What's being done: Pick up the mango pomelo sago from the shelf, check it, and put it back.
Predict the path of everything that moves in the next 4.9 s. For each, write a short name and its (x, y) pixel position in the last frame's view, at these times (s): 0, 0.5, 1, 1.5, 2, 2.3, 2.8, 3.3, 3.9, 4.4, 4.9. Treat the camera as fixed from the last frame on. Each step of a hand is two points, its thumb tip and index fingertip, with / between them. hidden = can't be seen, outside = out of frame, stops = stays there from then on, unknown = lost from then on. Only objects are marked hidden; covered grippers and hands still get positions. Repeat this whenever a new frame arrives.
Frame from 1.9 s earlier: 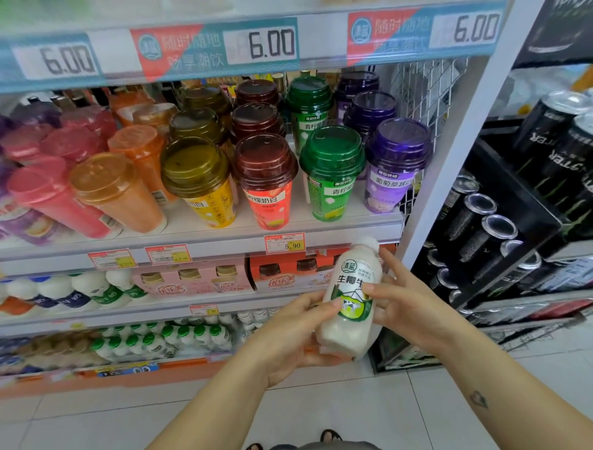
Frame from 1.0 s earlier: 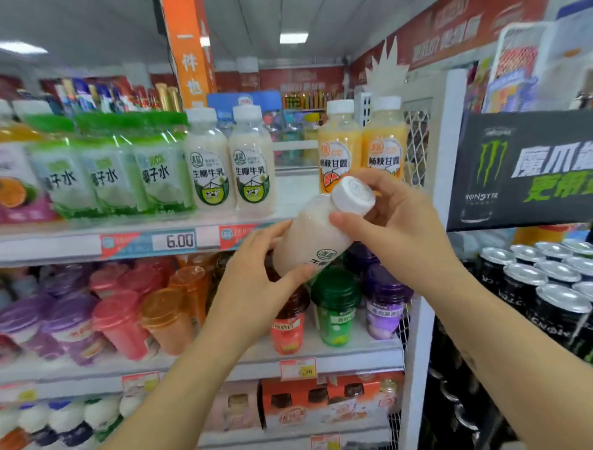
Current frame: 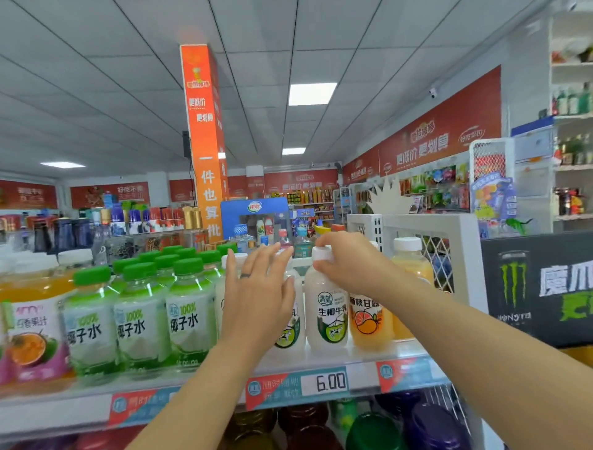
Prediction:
white coconut milk bottle: (327, 302) (317, 309) stops
orange mango pomelo sago bottle: (369, 314) (369, 314) (369, 300) (407, 380) outside outside outside outside outside outside outside
left hand: (288, 276)/(287, 251) (311, 265)/(309, 237) (336, 260)/(334, 229) (388, 375)/(400, 349) outside outside outside outside outside outside outside
right hand: (312, 257)/(312, 239) (341, 229)/(338, 202) (351, 252)/(349, 234) (410, 320)/(404, 298) outside outside outside outside outside outside outside

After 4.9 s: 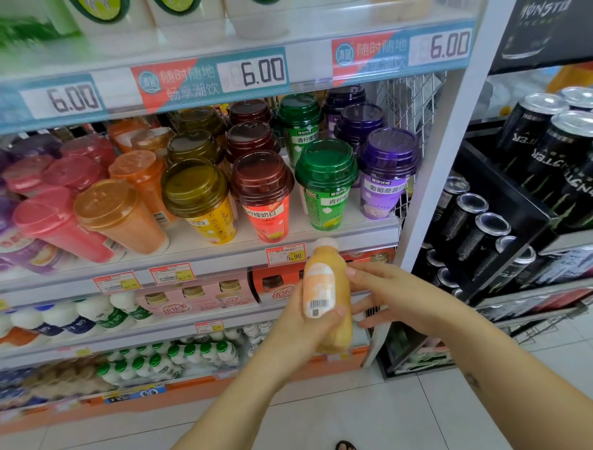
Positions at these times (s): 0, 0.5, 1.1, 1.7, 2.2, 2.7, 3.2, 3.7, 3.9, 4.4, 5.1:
orange mango pomelo sago bottle: (326, 297) (360, 275) (352, 185) outside outside outside outside stops
orange mango pomelo sago bottle: (400, 9) (400, 9) (400, 9) (400, 9) (400, 9) (400, 9) (400, 9) outside outside outside (340, 251)
left hand: (346, 300)/(327, 268) (332, 287)/(324, 254) (363, 220)/(332, 180) outside outside outside outside outside outside outside (338, 272)/(316, 209)
right hand: (341, 273)/(331, 271) (356, 259)/(347, 248) (388, 158)/(367, 135) unknown

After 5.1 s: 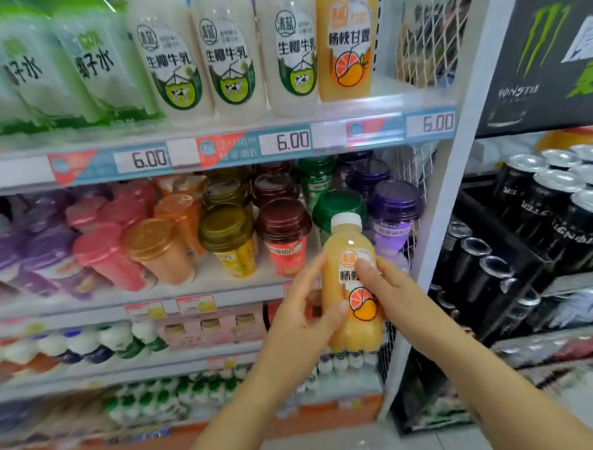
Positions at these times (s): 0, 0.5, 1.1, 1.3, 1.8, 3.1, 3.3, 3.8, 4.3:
orange mango pomelo sago bottle: (352, 286) (344, 325) (359, 322) (359, 330) (348, 319) (394, 243) (399, 182) outside outside
left hand: (352, 301)/(332, 248) (326, 321)/(346, 302) (348, 315)/(366, 318) (340, 313)/(382, 339) (360, 327)/(342, 281) (381, 281)/(381, 265) (390, 237)/(370, 191) (413, 79)/outside outside
right hand: (353, 268)/(339, 262) (354, 287)/(353, 262) (373, 291)/(368, 261) (378, 293)/(372, 269) (358, 303)/(356, 277) (392, 234)/(371, 213) (400, 159)/(389, 148) outside outside

